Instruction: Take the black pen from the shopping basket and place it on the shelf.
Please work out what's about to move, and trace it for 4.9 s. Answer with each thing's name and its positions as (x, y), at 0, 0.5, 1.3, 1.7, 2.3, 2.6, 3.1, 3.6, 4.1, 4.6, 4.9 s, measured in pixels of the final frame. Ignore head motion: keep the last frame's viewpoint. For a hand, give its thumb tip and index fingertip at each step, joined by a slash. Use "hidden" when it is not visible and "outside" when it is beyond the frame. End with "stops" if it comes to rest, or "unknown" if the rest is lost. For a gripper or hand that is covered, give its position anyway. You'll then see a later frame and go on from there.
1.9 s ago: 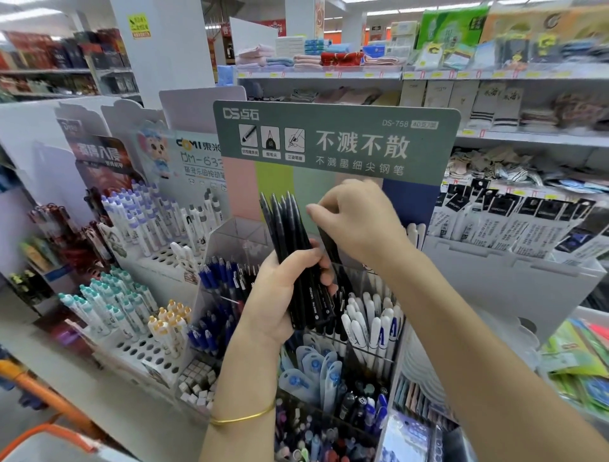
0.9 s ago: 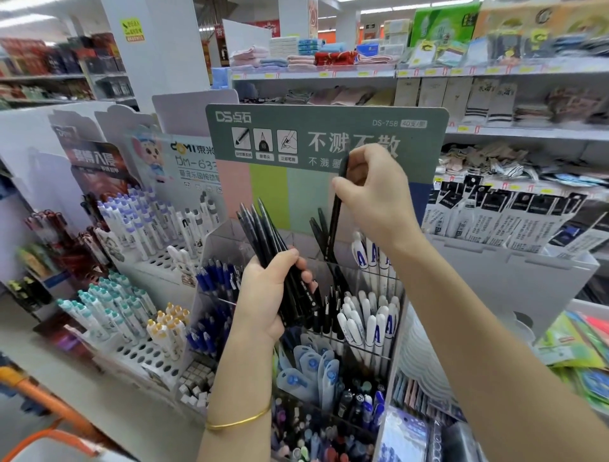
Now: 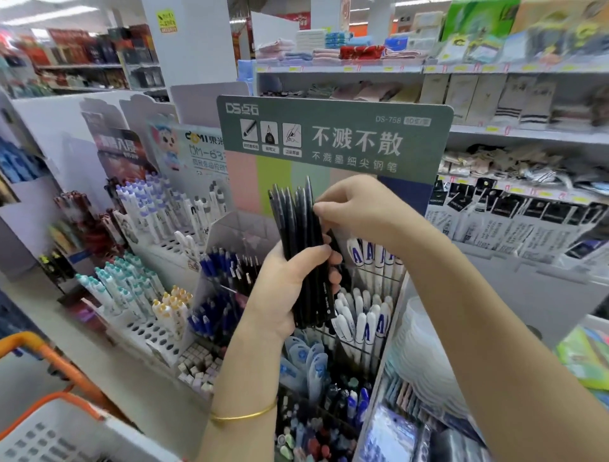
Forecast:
bunch of black pens: (304, 255) (274, 253) (296, 248) (280, 253) (275, 252) (285, 249) (271, 250) (274, 252) (293, 254) (273, 254) (273, 253)
black pen: (316, 238) (340, 190) hidden hidden hidden hidden hidden hidden hidden hidden hidden
black pen: hidden hidden (306, 237) (326, 196) (328, 245) hidden hidden hidden hidden hidden hidden
black pen: hidden hidden hidden hidden hidden (298, 240) (317, 205) (333, 244) hidden hidden hidden
black pen: hidden hidden hidden hidden hidden hidden hidden hidden (307, 249) (324, 203) (333, 234)
left hand: (328, 247)/(330, 239) (298, 241)/(295, 242) (319, 241)/(317, 235) (305, 242)/(303, 241) (295, 242)/(293, 237) (309, 240)/(309, 231) (291, 235)/(295, 242) (291, 236)/(291, 237) (310, 238)/(317, 233) (291, 235)/(292, 235) (289, 236)/(293, 233)
right hand: (313, 202)/(317, 221) (352, 144)/(356, 150) (301, 193)/(300, 202) (332, 158)/(336, 156) (323, 217)/(332, 225) (292, 194)/(307, 212) (326, 157)/(329, 167) (333, 211)/(341, 209) (304, 199)/(323, 219) (331, 154)/(338, 168) (332, 200)/(341, 200)

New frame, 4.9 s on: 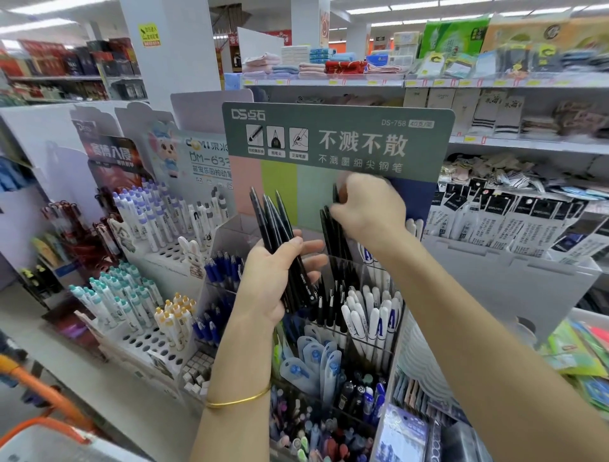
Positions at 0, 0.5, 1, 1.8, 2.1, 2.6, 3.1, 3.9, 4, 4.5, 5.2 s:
bunch of black pens: (285, 252) (304, 249) (289, 256) (304, 250) (281, 255) (288, 251) (302, 246) (290, 249) (294, 249) (297, 244) (292, 245)
black pen: hidden (316, 239) (343, 212) hidden hidden hidden hidden hidden hidden hidden hidden
black pen: hidden hidden hidden (316, 245) (345, 184) (346, 249) hidden hidden hidden hidden hidden
black pen: hidden hidden hidden hidden hidden hidden (319, 240) (344, 249) hidden hidden hidden
black pen: hidden hidden hidden hidden hidden hidden hidden hidden hidden (322, 236) (344, 223)
left hand: (300, 235)/(304, 233) (322, 236)/(328, 231) (306, 236)/(306, 237) (324, 233)/(327, 230) (302, 237)/(300, 240) (307, 236)/(313, 236) (324, 230)/(329, 238) (311, 237)/(313, 236) (314, 237)/(319, 234) (320, 220)/(333, 226) (315, 227)/(303, 235)
right hand: (339, 200)/(348, 200) (307, 195)/(321, 218) (340, 172)/(352, 172) (305, 203)/(319, 217) (354, 140)/(356, 156) (338, 218)/(343, 218) (310, 186)/(326, 205) (331, 218)/(346, 221) (335, 194)/(349, 207) (316, 186)/(322, 209) (336, 173)/(344, 177)

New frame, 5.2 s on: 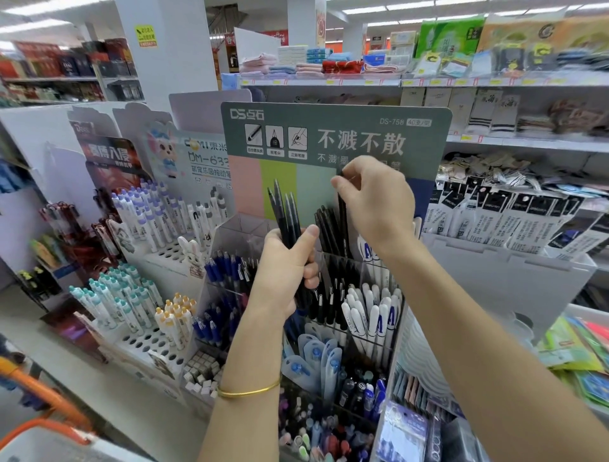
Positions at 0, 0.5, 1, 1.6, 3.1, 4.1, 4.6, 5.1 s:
black pen: hidden (314, 245) (339, 192) (342, 220) hidden hidden hidden hidden
black pen: hidden hidden hidden hidden (296, 238) (347, 229) (345, 237) hidden
black pen: hidden hidden hidden hidden (286, 233) (294, 237) (309, 236) (347, 191)
left hand: (315, 226)/(303, 233) (314, 226)/(325, 231) (291, 228)/(304, 229) (294, 226)/(308, 230) (304, 222)/(308, 232) (315, 242)/(306, 248) (320, 253)/(318, 246) (311, 240)/(315, 229)
right hand: (336, 172)/(343, 176) (346, 192)/(354, 205) (348, 144)/(351, 156) (331, 171)/(341, 167) (342, 188)/(356, 196) (336, 189)/(351, 197) (340, 183)/(344, 179) (356, 141)/(361, 162)

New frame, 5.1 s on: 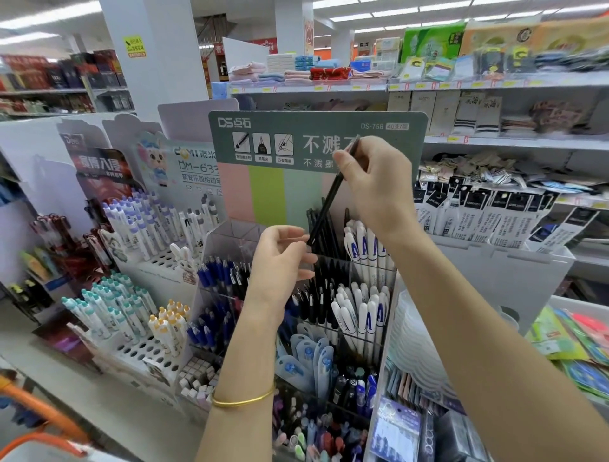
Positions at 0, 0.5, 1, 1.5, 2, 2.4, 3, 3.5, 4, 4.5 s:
black pen: (332, 193) (338, 234) hidden hidden hidden hidden hidden hidden hidden hidden
left hand: (299, 242)/(303, 231) (297, 243)/(302, 231) (294, 253)/(297, 241) outside outside outside outside outside outside outside
right hand: (338, 146)/(344, 165) (323, 203)/(339, 196) (318, 213)/(328, 206) outside outside outside outside outside outside outside

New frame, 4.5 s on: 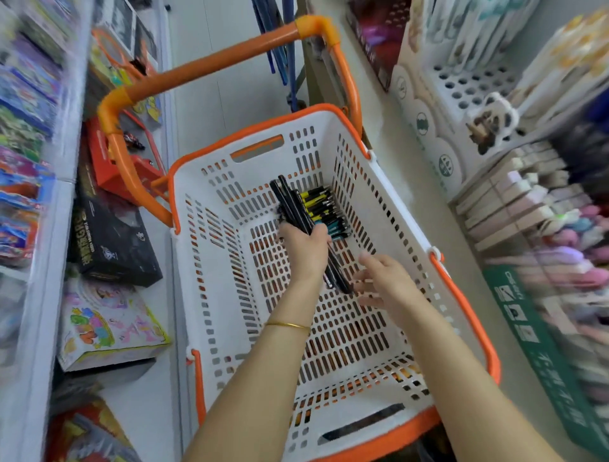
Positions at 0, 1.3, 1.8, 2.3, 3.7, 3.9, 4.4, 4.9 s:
second bunch of black pens: (308, 233) outside outside outside (550, 227) (604, 256) (561, 252) (531, 230)
left hand: (318, 226)/(303, 216) outside outside outside outside outside outside outside
right hand: (361, 248)/(358, 254) outside outside outside outside outside outside outside

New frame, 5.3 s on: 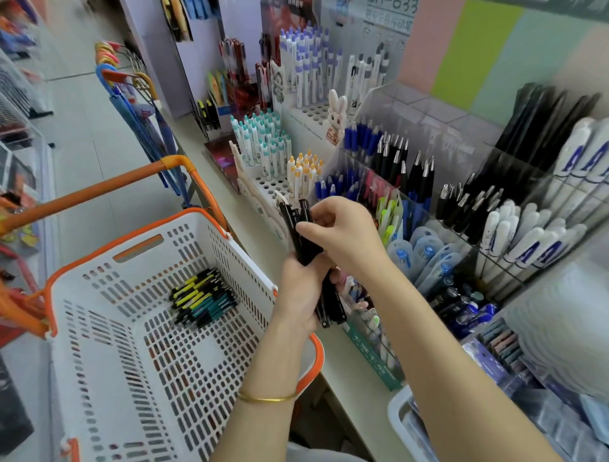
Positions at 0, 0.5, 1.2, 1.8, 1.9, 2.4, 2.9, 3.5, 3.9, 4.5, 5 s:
second bunch of black pens: (313, 264) (307, 266) (289, 269) (303, 261) (315, 266) (334, 276) (305, 265) (316, 265) (321, 268) (308, 271) (299, 269)
left hand: (333, 251)/(337, 244) (321, 234)/(336, 249) (293, 241)/(308, 244) (323, 241)/(326, 241) (327, 242)/(333, 231) (355, 261)/(352, 265) (317, 243)/(329, 240) (328, 249)/(331, 241) (343, 261)/(344, 254) (324, 251)/(330, 258) (315, 244)/(321, 249)
right hand: (297, 221)/(306, 216) (339, 203)/(350, 180) (375, 215)/(396, 217) (328, 230)/(325, 223) (309, 216)/(309, 193) (337, 165)/(345, 166) (342, 241)/(344, 239) (309, 218)/(310, 215) (306, 210)/(315, 213) (344, 230)/(345, 224) (334, 258)/(327, 251)

